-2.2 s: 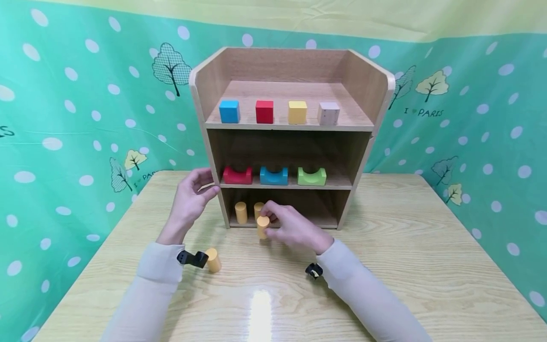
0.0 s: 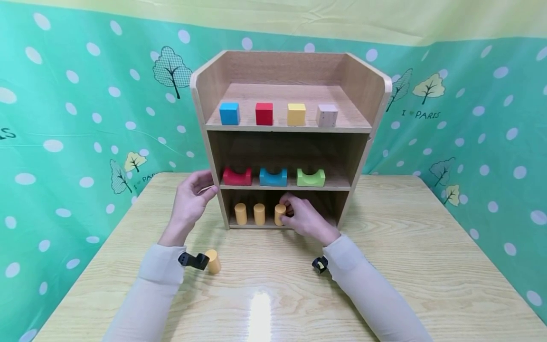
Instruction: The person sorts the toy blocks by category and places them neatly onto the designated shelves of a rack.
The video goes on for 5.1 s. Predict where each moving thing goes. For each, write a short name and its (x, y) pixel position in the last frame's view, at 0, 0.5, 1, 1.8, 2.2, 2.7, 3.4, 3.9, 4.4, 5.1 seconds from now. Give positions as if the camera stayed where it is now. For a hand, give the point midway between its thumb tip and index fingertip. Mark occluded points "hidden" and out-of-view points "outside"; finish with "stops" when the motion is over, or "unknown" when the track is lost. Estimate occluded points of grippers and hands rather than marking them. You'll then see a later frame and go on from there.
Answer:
right hand: (276, 213) (277, 213) (277, 212) (280, 214) (272, 219) (262, 223) (241, 234) (231, 241) (218, 252) (207, 259)

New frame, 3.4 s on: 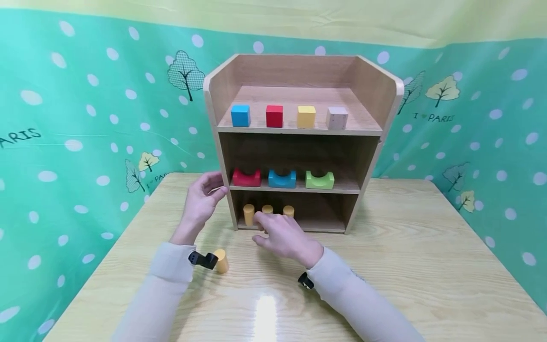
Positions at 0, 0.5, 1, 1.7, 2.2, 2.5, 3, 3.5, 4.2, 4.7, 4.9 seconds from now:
orange wooden cylinder block: (221, 261) (221, 261) (221, 261) (221, 261) (222, 260) (222, 260) (228, 257) (229, 257) (237, 252) (251, 247) (256, 244)
right hand: (249, 235) (239, 240) (227, 252) (216, 258) (214, 260) (215, 260) (222, 258) (223, 258) (230, 252) (245, 248) (250, 245)

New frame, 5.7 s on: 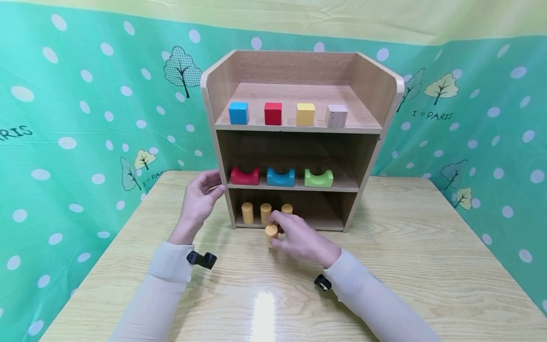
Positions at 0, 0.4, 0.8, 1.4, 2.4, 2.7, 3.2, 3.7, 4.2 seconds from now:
orange wooden cylinder block: (272, 236) (279, 233) (286, 229) (295, 225) (304, 218) stops
right hand: (266, 235) (274, 231) (281, 228) (290, 223) (301, 215) (303, 214) stops

